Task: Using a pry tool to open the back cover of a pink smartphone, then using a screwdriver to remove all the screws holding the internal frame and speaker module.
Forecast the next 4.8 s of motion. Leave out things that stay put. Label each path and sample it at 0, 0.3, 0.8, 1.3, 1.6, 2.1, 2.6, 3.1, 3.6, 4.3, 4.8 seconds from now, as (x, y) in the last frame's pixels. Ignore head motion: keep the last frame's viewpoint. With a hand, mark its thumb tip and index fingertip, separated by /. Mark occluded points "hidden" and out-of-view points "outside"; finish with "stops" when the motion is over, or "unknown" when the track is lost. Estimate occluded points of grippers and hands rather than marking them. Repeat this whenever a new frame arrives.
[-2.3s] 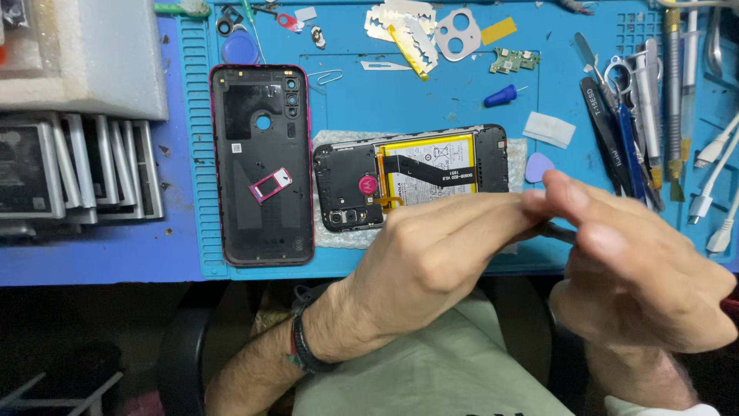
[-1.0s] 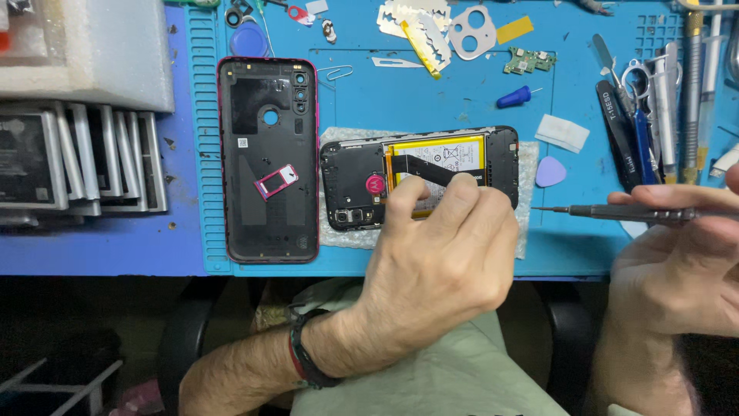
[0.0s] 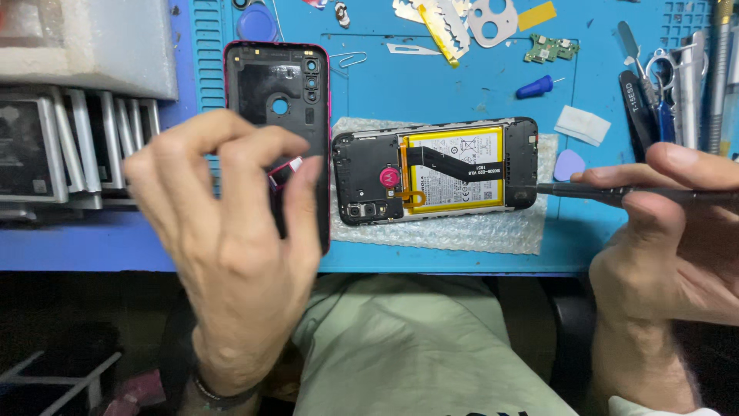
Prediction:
dark precision screwdriver: (624, 194) (621, 193) (576, 226) (602, 204) (599, 198) (601, 194) (602, 201) (617, 189) (645, 193) (621, 137) (606, 147)
left hand: (309, 147)/(289, 150) (435, 167)/(436, 162) (569, 213)/(563, 195) (589, 198)/(562, 188) (547, 195)/(558, 184) (502, 184)/(495, 173) (478, 162)/(486, 207) (480, 166)/(488, 206) (518, 169)/(520, 193) (269, 189)/(256, 192) (395, 170)/(390, 150)
right hand: (665, 182)/(673, 162) (647, 195)/(738, 181) (607, 228)/(611, 218) (627, 242)/(651, 204) (620, 201)/(632, 194) (629, 195)/(678, 186) (638, 205)/(685, 189) (637, 210)/(695, 166) (734, 189)/(725, 154) (705, 118)/(674, 110) (672, 126)/(680, 113)

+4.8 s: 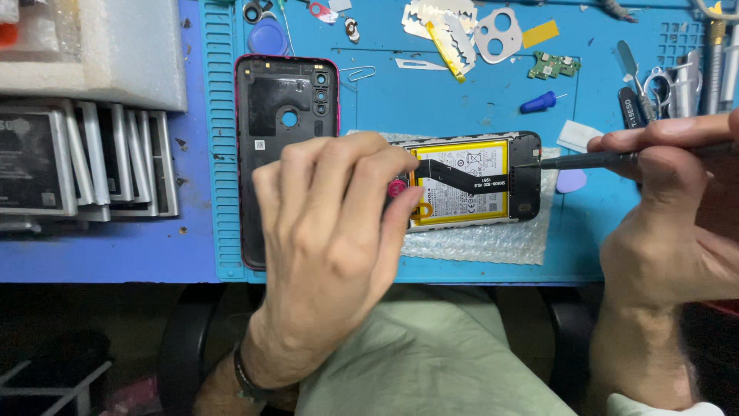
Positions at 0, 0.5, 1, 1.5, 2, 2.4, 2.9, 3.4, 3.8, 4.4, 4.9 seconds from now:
dark precision screwdriver: (612, 159) (615, 172) (598, 166) (613, 150) (616, 155) (611, 156) (627, 162) (648, 178) (639, 184) (691, 221) (634, 179)
left hand: (410, 181)/(406, 162) (554, 190)/(604, 136) (565, 192)/(592, 140) (497, 149)/(518, 146) (502, 140)/(501, 176) (501, 142)/(500, 174) (493, 146)/(498, 187) (503, 151)/(509, 179) (280, 201)/(258, 197) (413, 224)/(385, 177) (505, 236)/(509, 151)
right hand: (676, 140)/(683, 128) (610, 192)/(642, 153) (623, 149)/(659, 148) (638, 164)/(672, 115) (660, 151)/(698, 103) (654, 164)/(688, 105) (675, 152)/(731, 113) (738, 178)/(713, 148) (723, 189)/(723, 144) (708, 185)/(665, 187) (624, 149)/(656, 134)

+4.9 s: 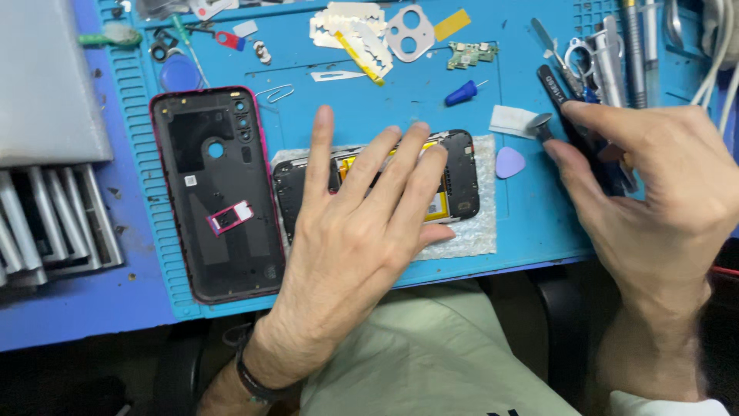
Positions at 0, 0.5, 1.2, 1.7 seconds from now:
dark precision screwdriver: (568, 156) (555, 180) stops
bunch of scissors and repair tools: (600, 75) (600, 75) (595, 91) (611, 100)
left hand: (455, 232)/(432, 150) (469, 240)/(443, 164) (462, 247)/(431, 178) (461, 247)/(432, 180)
right hand: (556, 127)/(580, 108) (584, 138)/(603, 140) (561, 66)/(578, 60) outside/(642, 50)

